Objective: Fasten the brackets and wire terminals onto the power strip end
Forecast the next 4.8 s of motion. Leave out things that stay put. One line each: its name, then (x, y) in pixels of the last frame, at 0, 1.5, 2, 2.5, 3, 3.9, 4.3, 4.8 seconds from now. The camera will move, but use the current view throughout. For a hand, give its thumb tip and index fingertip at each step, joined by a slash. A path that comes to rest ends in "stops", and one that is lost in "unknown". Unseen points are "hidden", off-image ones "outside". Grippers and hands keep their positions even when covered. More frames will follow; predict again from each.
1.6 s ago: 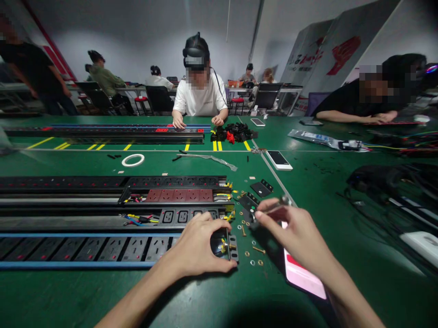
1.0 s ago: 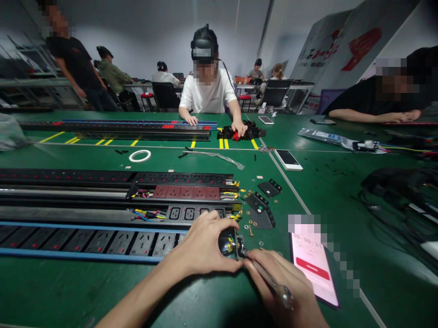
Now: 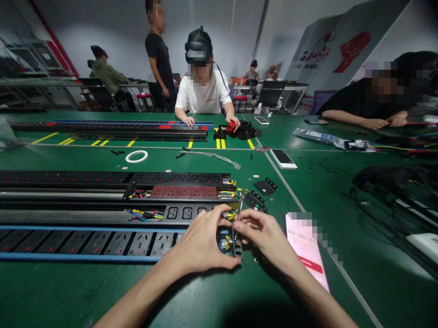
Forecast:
small silver wrench: (239, 217) (254, 258) (250, 282) (242, 216) (257, 273) (247, 243) (250, 216) (255, 261)
left hand: (237, 263)/(232, 211) (237, 262)/(233, 230) (239, 268)/(233, 229) (238, 263)/(232, 229) (238, 265)/(232, 231) (238, 264)/(232, 229) stops
right hand: (233, 224)/(234, 225) (246, 257)/(241, 250) (246, 263)/(236, 260) (234, 225)/(238, 227) (248, 265)/(243, 257) (243, 249)/(238, 243) (242, 222)/(243, 221) (246, 258)/(240, 249)

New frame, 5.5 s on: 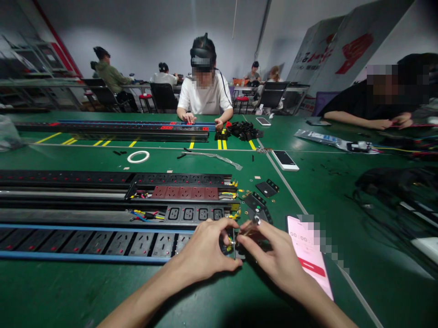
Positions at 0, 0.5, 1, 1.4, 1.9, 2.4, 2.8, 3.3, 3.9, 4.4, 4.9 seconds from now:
small silver wrench: (247, 230) (253, 223) (246, 269) (242, 220) (252, 270) (241, 272) (252, 272) (254, 282) (249, 219) (248, 271) (245, 237)
right hand: (241, 238)/(239, 238) (245, 230)/(245, 228) (245, 258)/(236, 253) (236, 225)/(238, 225) (246, 261)/(239, 255) (244, 257)/(235, 255) (247, 262)/(238, 259) (247, 265)/(239, 259) (241, 226)/(244, 226) (246, 261)/(236, 255) (241, 244)/(238, 241)

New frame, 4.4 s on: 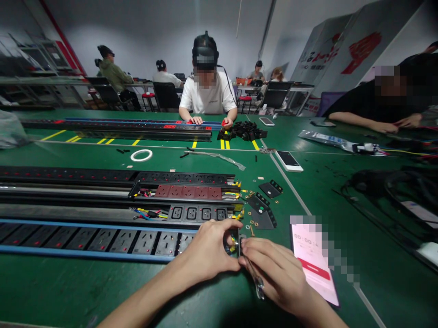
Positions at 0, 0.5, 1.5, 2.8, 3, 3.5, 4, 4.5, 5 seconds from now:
small silver wrench: (253, 272) (249, 237) (287, 245) (261, 249) (261, 247) (258, 246) (257, 252) (256, 249) (256, 247)
right hand: (250, 262)/(240, 256) (245, 244)/(242, 241) (283, 256)/(282, 259) (244, 250)/(242, 249) (244, 250)/(242, 246) (241, 253)/(243, 253) (248, 260)/(240, 246) (251, 261)/(240, 244) (250, 256)/(239, 240)

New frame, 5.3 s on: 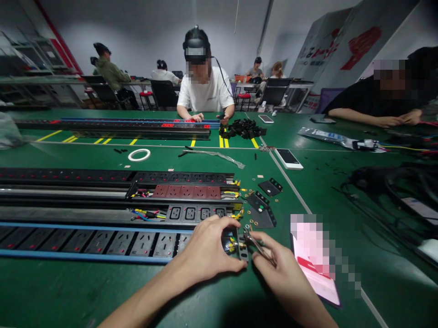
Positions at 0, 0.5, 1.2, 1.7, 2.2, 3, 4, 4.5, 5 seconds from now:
small silver wrench: (259, 248) (262, 247) (276, 267) (274, 257) (296, 267) (262, 285) (252, 218) (258, 228) (265, 274)
right hand: (248, 257)/(240, 242) (249, 242)/(245, 245) (261, 257)/(254, 256) (256, 252)/(252, 251) (271, 257)/(264, 249) (253, 275)/(242, 265) (241, 221)/(244, 233) (248, 233)/(246, 237) (252, 262)/(245, 258)

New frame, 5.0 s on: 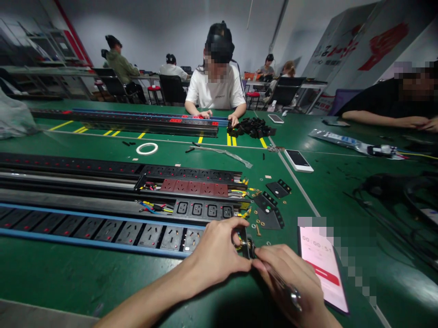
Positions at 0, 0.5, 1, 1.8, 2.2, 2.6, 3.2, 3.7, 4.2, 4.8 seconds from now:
small silver wrench: (274, 274) (269, 241) (285, 233) (262, 289) (268, 237) (266, 220) (269, 275) (256, 219) (278, 261) (270, 281)
left hand: (251, 266)/(251, 228) (252, 265)/(252, 228) (254, 267)/(251, 229) (257, 278)/(252, 229) (251, 267)/(253, 230) (255, 268)/(252, 230) (252, 271)/(253, 229) (254, 268)/(255, 231) (253, 269)/(253, 229) (256, 272)/(252, 230)
right hand: (260, 261)/(253, 257) (256, 243)/(253, 243) (269, 234)/(265, 234) (253, 268)/(245, 262) (256, 240)/(252, 240) (258, 220)/(258, 232) (255, 260)/(250, 256) (248, 218)/(252, 236) (262, 254)/(257, 252) (257, 262)/(248, 259)

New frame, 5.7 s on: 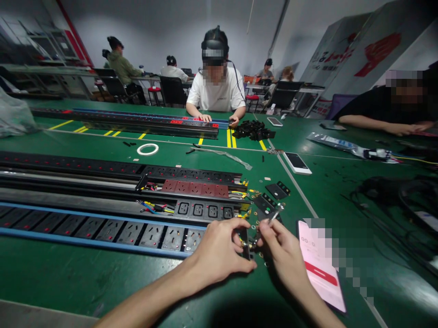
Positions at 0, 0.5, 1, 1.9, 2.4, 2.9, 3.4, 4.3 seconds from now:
small silver wrench: (270, 223) (270, 287) (266, 232) (307, 214) (293, 221) (293, 212) (281, 222) (274, 224)
long brass bolt: hidden hidden hidden (275, 252) (275, 252) (275, 252) (274, 236) hidden
left hand: (255, 268)/(253, 231) (256, 275)/(253, 230) (253, 267)/(254, 231) (257, 270)/(257, 229) (264, 275)/(257, 217) (243, 217)/(246, 207) (240, 209)/(249, 204) (244, 200)/(248, 201)
right hand: (259, 225)/(258, 234) (259, 266)/(250, 262) (256, 235)/(253, 238) (298, 221)/(303, 237) (282, 221)/(289, 229) (288, 224)/(290, 231) (278, 239)/(279, 242) (280, 231)/(279, 242)

